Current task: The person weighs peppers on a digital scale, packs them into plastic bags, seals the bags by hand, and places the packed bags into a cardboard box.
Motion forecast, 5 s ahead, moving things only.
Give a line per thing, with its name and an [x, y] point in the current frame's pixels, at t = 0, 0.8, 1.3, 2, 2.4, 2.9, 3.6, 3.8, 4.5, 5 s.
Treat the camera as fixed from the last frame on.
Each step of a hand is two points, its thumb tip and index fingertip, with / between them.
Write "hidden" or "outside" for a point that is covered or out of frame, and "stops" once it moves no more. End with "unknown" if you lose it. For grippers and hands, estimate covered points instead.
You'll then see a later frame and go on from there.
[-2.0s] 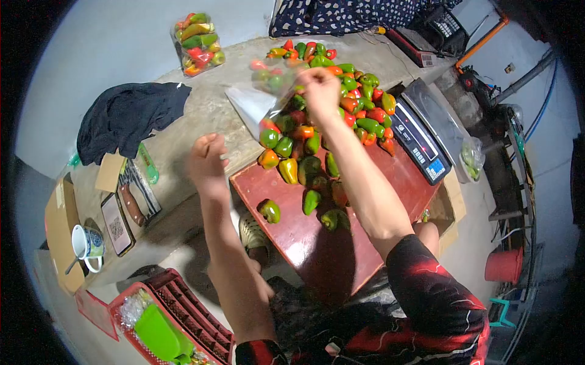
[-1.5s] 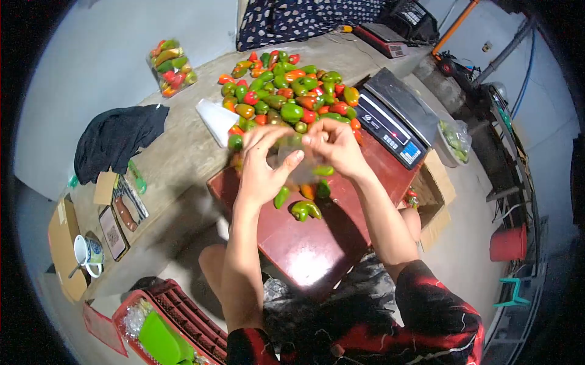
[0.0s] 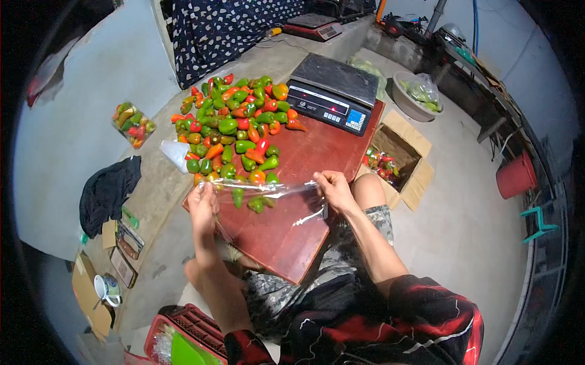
clear plastic bag: [265, 196] [263, 198] [262, 200] [274, 212] [241, 204] [278, 187] [259, 191] [234, 185] [193, 162] [196, 162]
left hand: [208, 182]/[211, 190] [201, 183]/[206, 190] [203, 185]/[205, 187] [277, 188]/[272, 189] [288, 199]/[290, 205] [265, 182]/[277, 183] [250, 195]/[250, 189] [214, 195]/[217, 178] [184, 181]/[173, 164] [187, 179]/[176, 163]
right hand: [314, 175]/[319, 189] [316, 175]/[324, 187] [310, 191]/[317, 191] [292, 210]/[304, 208] [285, 211]/[306, 205] [298, 177]/[302, 175] [267, 192]/[254, 168] [251, 199]/[241, 175] [261, 186]/[242, 160] [265, 180]/[242, 157]

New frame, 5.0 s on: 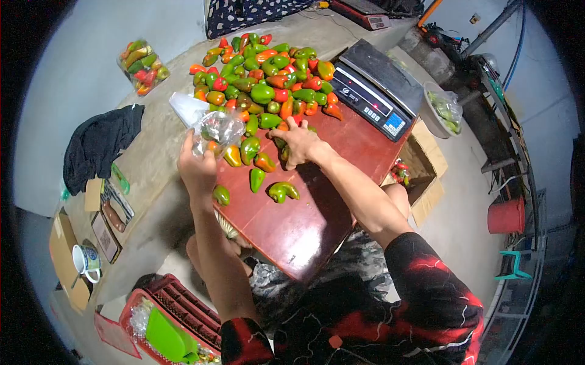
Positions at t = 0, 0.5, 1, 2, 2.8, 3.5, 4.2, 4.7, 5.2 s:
clear plastic bag: [219, 130] [217, 130] [219, 127] [222, 129] [224, 126] [229, 125] stops
handful of red, orange and green peppers: [291, 141] [308, 125] [387, 69] [387, 75] [387, 75] [384, 74] [383, 75] [385, 76] [387, 79]
left hand: [204, 150]/[192, 127] [204, 151]/[193, 130] [208, 141]/[194, 125] [208, 144]/[196, 128] [212, 141]/[199, 127] [218, 139]/[209, 123] [225, 135]/[217, 123] [225, 143]/[216, 128] [225, 142]/[214, 128]
right hand: [295, 167]/[272, 134] [308, 149]/[297, 110] [379, 77]/[377, 53] [389, 88]/[389, 55] [386, 85]/[389, 55] [378, 81]/[377, 55] [380, 84]/[373, 55] [382, 85]/[373, 61] [386, 88]/[377, 63]

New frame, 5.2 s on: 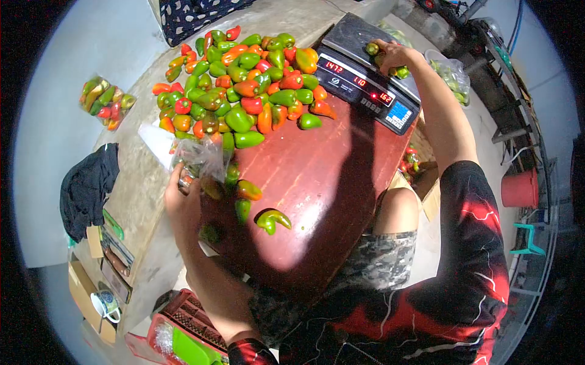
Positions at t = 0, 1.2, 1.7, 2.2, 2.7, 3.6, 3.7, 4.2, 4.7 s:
clear plastic bag: [201, 160] [220, 154] [221, 158] [284, 160] [320, 194] [384, 234] [410, 258] [354, 251] [358, 265]
handful of red, orange and green peppers: [386, 60] [394, 50] [395, 44] [366, 210] [362, 213] [389, 220] [428, 248] [353, 268] [357, 277]
left hand: [196, 182]/[182, 166] [212, 178]/[199, 160] [214, 181]/[202, 162] [287, 196]/[283, 171] [330, 239]/[323, 202] [369, 251]/[380, 177] [400, 267]/[422, 190] [357, 236]/[356, 185] [361, 253]/[349, 190]
right hand: [384, 73]/[370, 42] [388, 61]/[387, 32] [387, 57]/[385, 33] [395, 246]/[373, 174] [367, 245]/[360, 184] [377, 269]/[365, 158] [414, 317]/[419, 161] [372, 221]/[351, 166] [377, 229]/[367, 168]

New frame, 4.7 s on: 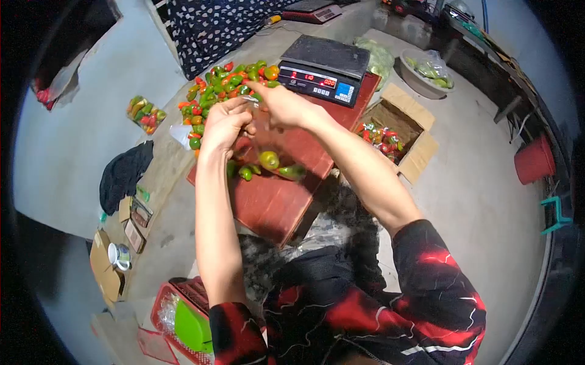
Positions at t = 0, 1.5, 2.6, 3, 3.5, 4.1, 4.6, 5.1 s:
clear plastic bag: [272, 151] [273, 159] [268, 177] [268, 173] [267, 175] [287, 192] [304, 208] [293, 209]
handful of red, orange and green peppers: [278, 165] [280, 170] [279, 191] [281, 183] [279, 194] [287, 197] [301, 210] [291, 209]
left hand: [249, 118]/[249, 99] [245, 109]/[228, 78] [270, 172]/[264, 168] [282, 184]/[276, 175] [283, 179]/[279, 177] [276, 184]/[276, 180] [298, 176]/[291, 175] [281, 176]/[274, 175]
right hand: [273, 120]/[252, 86] [257, 127]/[250, 125] [227, 135]/[226, 127] [245, 135]/[241, 130] [230, 234]/[223, 227] [292, 159]/[302, 167] [314, 172]/[314, 183] [298, 188]/[294, 196]

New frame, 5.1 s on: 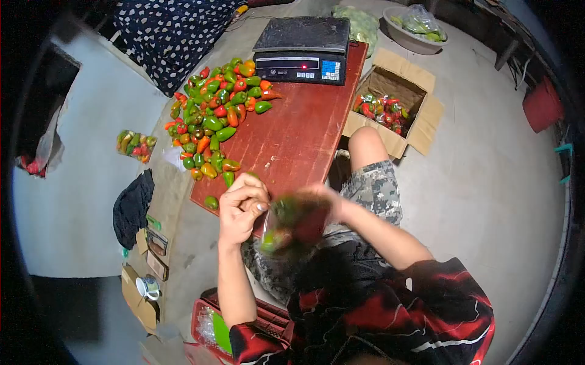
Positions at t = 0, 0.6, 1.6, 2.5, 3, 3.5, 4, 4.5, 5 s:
clear plastic bag: [292, 225] [280, 212] [290, 224] [285, 189] [284, 191] [286, 197] [292, 214] [295, 219] [318, 164]
handful of red, orange and green peppers: [291, 226] [278, 214] [293, 228] [284, 183] [285, 186] [286, 191] [290, 205] [294, 220] [318, 164]
left hand: [268, 201]/[262, 198] [262, 204]/[260, 199] [270, 215]/[278, 201] [281, 189]/[283, 186] [278, 194]/[280, 189] [275, 194]/[282, 192] [279, 191]/[284, 192] [279, 197]/[284, 189] [295, 160]/[311, 143]
right hand: [296, 197]/[294, 206] [306, 179]/[300, 177] [307, 192]/[302, 189] [290, 193]/[287, 188] [287, 199]/[283, 190] [289, 197]/[288, 194] [287, 200]/[290, 195] [286, 197]/[289, 194] [344, 163]/[347, 130]

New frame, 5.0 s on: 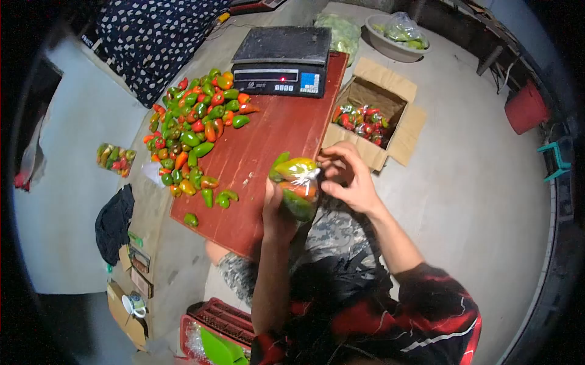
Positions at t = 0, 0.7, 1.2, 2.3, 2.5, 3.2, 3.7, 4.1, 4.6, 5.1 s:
clear plastic bag: [296, 185] [382, 125] [349, 112] hidden hidden hidden hidden hidden hidden hidden
handful of red, orange and green peppers: [295, 185] [382, 125] [349, 112] hidden hidden hidden hidden hidden hidden hidden
handful of green and yellow-orange peppers: [206, 189] [206, 189] [206, 189] [203, 189] [196, 186] [198, 184] [206, 185] [244, 99] [273, 48] [270, 47]
left hand: [272, 182]/[288, 163] [172, 252]/[162, 248] [188, 261]/[192, 261] [188, 262]/[195, 255] [188, 267]/[195, 260] [141, 216]/[144, 213] [157, 215]/[159, 216] [160, 212]/[165, 214] [164, 196]/[167, 197] [159, 197]/[164, 199]
right hand: [322, 185]/[325, 150] [377, 124]/[384, 120] [340, 123]/[349, 114] [225, 211]/[199, 185] [210, 204]/[182, 184] [195, 195]/[181, 189] [202, 190]/[190, 188] [252, 114]/[231, 87] [274, 56]/[265, 39] [273, 49]/[256, 24]

